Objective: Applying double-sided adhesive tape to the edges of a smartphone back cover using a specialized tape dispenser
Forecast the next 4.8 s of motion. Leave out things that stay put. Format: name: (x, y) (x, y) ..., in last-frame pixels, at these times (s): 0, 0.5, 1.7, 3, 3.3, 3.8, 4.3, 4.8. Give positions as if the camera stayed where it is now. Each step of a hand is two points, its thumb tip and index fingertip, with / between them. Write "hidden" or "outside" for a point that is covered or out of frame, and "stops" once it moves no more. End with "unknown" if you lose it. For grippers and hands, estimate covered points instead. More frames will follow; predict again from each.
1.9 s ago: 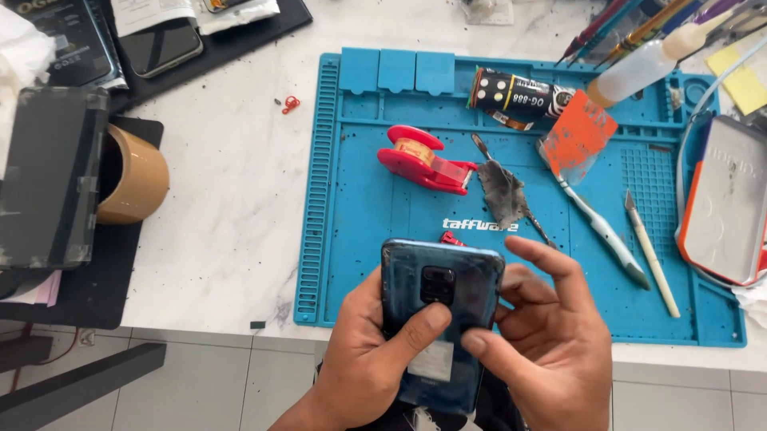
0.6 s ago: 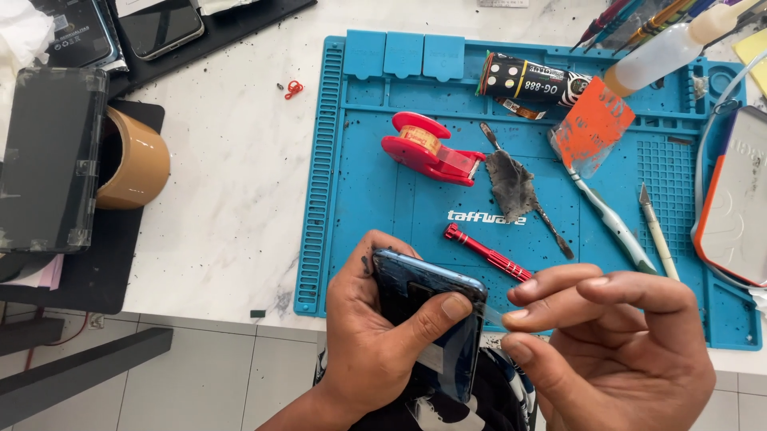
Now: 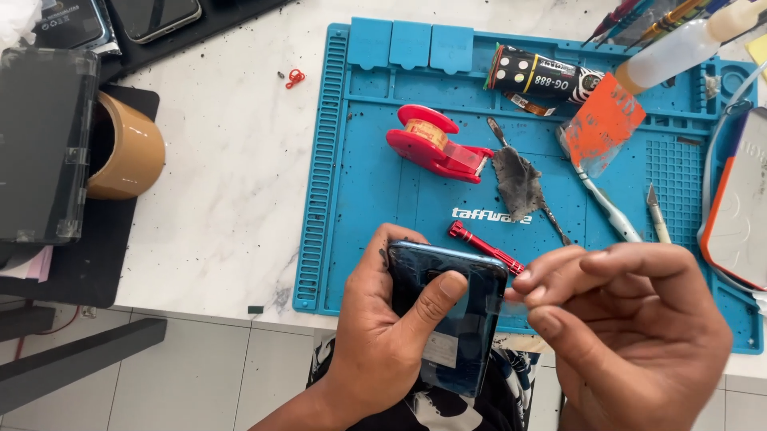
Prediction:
blue smartphone with cracked back: (446, 317) (444, 312) (456, 341) (392, 342) (355, 332) (370, 318) (417, 317) (366, 315)
red tape dispenser: (436, 145) (436, 145) (436, 145) (436, 145) (440, 141) (437, 227) (450, 243) (440, 251)
left hand: (456, 276)/(430, 268) (452, 264)/(426, 265) (470, 407)/(449, 319) (350, 340)/(424, 197) (316, 304)/(359, 239) (331, 288)/(433, 187) (399, 296)/(447, 212) (326, 262)/(440, 213)
right hand: (538, 306)/(593, 272) (533, 333)/(589, 282) (508, 384)/(576, 343) (484, 218)/(523, 156) (452, 182)/(473, 132) (455, 261)/(478, 215) (491, 265)/(497, 274) (516, 304)/(525, 301)

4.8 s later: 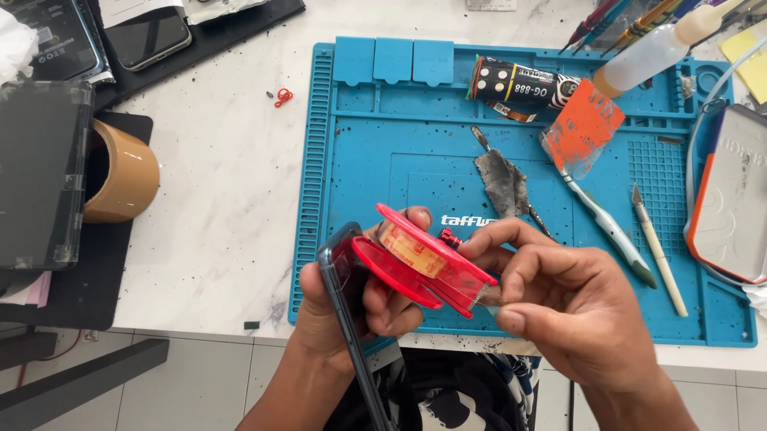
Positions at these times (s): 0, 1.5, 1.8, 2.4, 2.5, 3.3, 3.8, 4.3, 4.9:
blue smartphone with cracked back: (352, 329) (414, 307) (406, 278) (406, 267) (414, 286) (437, 305) (441, 306) (453, 339) (475, 361)
red tape dispenser: (422, 263) (471, 164) stops
left hand: (308, 279)/(424, 225) (360, 212)/(395, 177) (381, 219)/(368, 172) (429, 261)/(414, 219) (433, 274)/(422, 227) (460, 313)/(448, 253) (481, 327)/(458, 261) (474, 352)/(483, 289) (466, 412)/(498, 339)
right hand: (498, 313)/(508, 310) (485, 200)/(534, 190) (499, 261)/(548, 235) (503, 288)/(522, 281) (534, 294)/(549, 288) (501, 318)/(530, 170) (501, 318)/(514, 176) (508, 356)/(530, 223) (468, 367)/(500, 266)

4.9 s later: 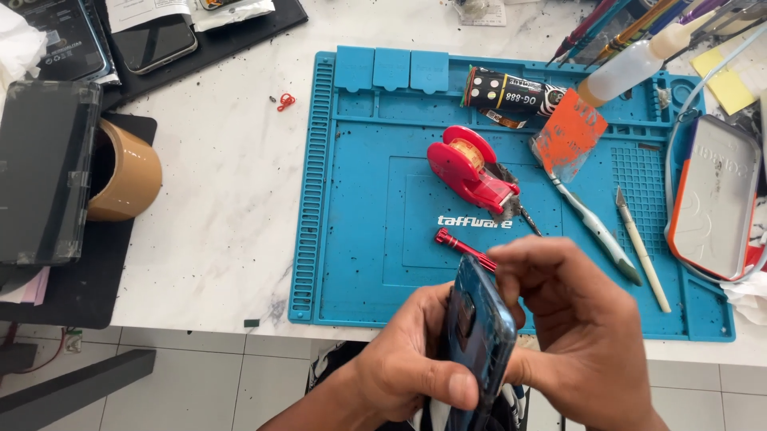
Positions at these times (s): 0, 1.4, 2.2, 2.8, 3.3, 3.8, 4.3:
blue smartphone with cracked back: (477, 341) (396, 256) (407, 290) (377, 321) (377, 362) (361, 356) (344, 349)
red tape dispenser: (471, 171) (477, 167) (463, 255) (438, 287) (432, 310) (424, 308) (427, 318)
left hand: (471, 383)/(497, 324) (389, 234)/(392, 208) (419, 311)/(421, 215) (406, 363)/(417, 318) (391, 325)/(418, 268) (390, 378)/(393, 347) (388, 392)/(391, 347)
right hand: (470, 350)/(498, 255) (486, 209)/(506, 174) (504, 283)/(499, 292) (516, 312)/(500, 319) (506, 334)/(500, 328) (495, 349)/(484, 331) (499, 348)/(493, 272)

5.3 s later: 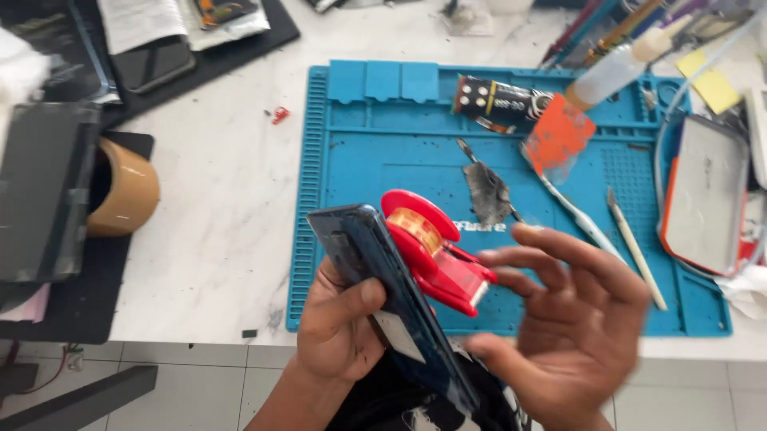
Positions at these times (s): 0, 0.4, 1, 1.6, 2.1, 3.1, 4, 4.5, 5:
blue smartphone with cracked back: (393, 309) (392, 274) (401, 289) (414, 300) (415, 300) (381, 305) (394, 298) (396, 299) (414, 326)
red tape dispenser: (434, 251) (481, 171) (471, 184) stops
left hand: (380, 288)/(384, 245) (394, 247)/(396, 220) (417, 290)/(400, 226) (441, 312)/(412, 237) (437, 315)/(406, 242) (423, 316)/(381, 252) (418, 308)/(396, 242) (448, 316)/(401, 246) (436, 368)/(425, 261)
right hand: (473, 345)/(578, 252) (493, 206)/(586, 174) (506, 303)/(533, 247) (482, 316)/(496, 272) (470, 316)/(489, 269) (458, 328)/(513, 279) (460, 301)/(495, 245) (461, 310)/(496, 256) (471, 352)/(511, 297)

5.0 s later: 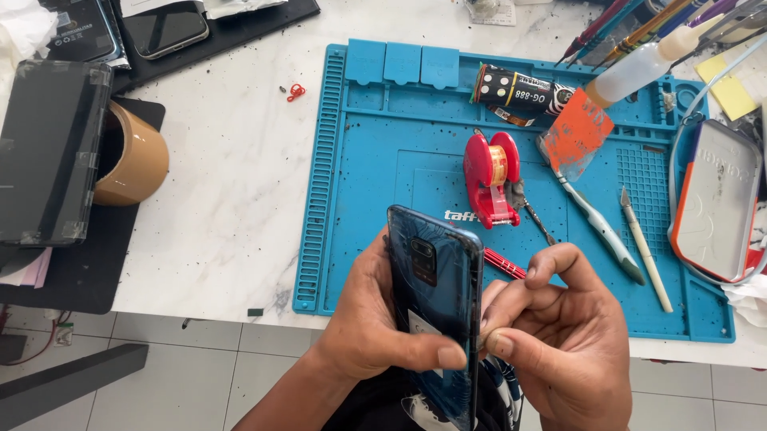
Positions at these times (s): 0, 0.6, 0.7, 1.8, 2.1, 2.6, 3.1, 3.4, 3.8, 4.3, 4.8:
blue smartphone with cracked back: (439, 311) (423, 327) (435, 343) (389, 315) (403, 286) (443, 321) (418, 317) (387, 324) (398, 340) (431, 337) (446, 318)
red tape dispenser: (491, 177) (491, 177) (491, 177) (491, 177) (514, 174) (483, 247) (465, 274) (432, 280) (435, 284) (458, 279) (464, 240)
left hand: (463, 353)/(449, 248) (441, 415)/(427, 293) (452, 430)/(448, 315) (381, 317)/(392, 212) (396, 268)/(396, 215) (456, 340)/(451, 288) (455, 362)/(446, 311) (421, 378)/(396, 316) (410, 378)/(379, 303) (429, 360)/(408, 295) (456, 311)/(454, 250)
right hand: (495, 340)/(535, 288) (462, 385)/(510, 326) (465, 371)/(489, 306) (484, 229)/(543, 176) (502, 213)/(521, 195) (463, 308)/(497, 268) (495, 343)/(484, 303) (513, 343)/(493, 353) (504, 335)/(492, 338) (519, 333)/(522, 337) (501, 334)/(565, 271)

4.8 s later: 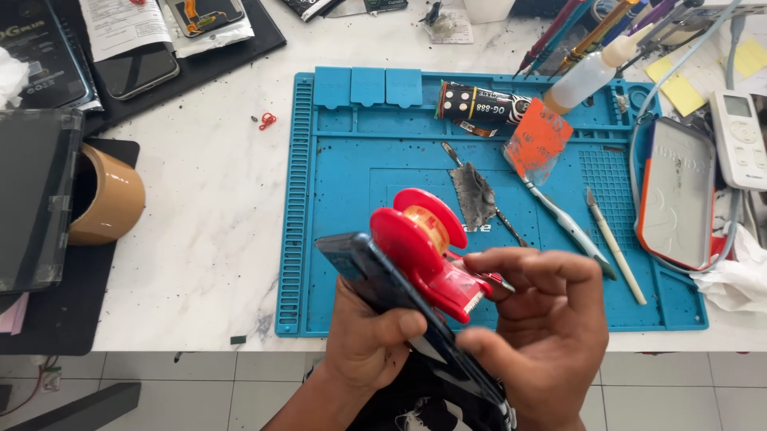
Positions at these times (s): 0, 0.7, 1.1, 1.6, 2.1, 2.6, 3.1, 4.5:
blue smartphone with cracked back: (417, 329) (369, 278) (400, 267) (393, 271) (413, 274) (415, 279) (439, 295) (442, 330)
red tape dispenser: (428, 251) (449, 183) stops
left hand: (425, 322)/(423, 261) (361, 257)/(356, 219) (412, 321)/(388, 249) (417, 313)/(378, 237) (425, 317)/(387, 242) (430, 317)/(405, 252) (466, 369)/(439, 267) (454, 424)/(479, 283)
right hand: (466, 341)/(525, 275) (475, 272)/(541, 226) (458, 325)/(520, 268) (496, 332)/(503, 322) (519, 352)/(500, 305) (492, 364)/(526, 272) (497, 368)/(497, 237) (455, 393)/(463, 290)

